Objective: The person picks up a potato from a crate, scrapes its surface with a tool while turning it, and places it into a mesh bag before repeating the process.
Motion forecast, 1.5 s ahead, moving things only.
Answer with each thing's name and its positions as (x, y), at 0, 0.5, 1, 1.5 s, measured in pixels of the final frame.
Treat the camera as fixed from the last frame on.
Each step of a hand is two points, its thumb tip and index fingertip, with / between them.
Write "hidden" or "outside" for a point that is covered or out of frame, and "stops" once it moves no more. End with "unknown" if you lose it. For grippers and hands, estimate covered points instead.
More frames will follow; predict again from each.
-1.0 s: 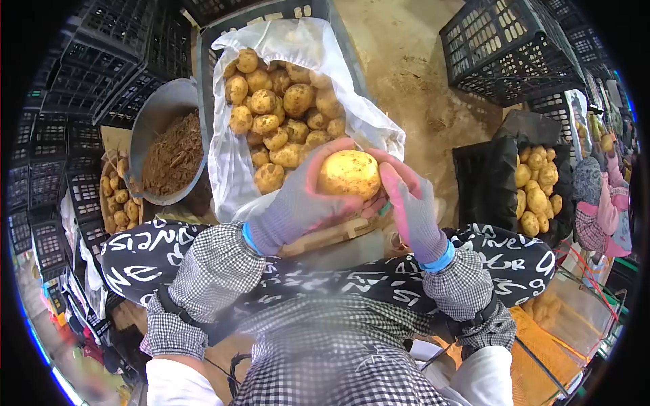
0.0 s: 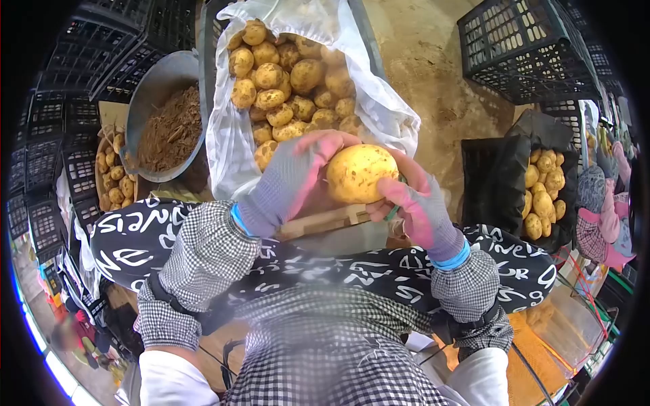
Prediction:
large yellow potato: (362, 174) (373, 163) (470, 138) hidden
small green scraping tool: (393, 212) (400, 209) (428, 197) hidden
left hand: (343, 144)/(369, 142) (377, 181)/(362, 141) (295, 103)/(292, 91) (292, 156)/(282, 133)
right hand: (390, 176)/(377, 151) (410, 168)/(379, 163) (497, 139)/(467, 125) unknown

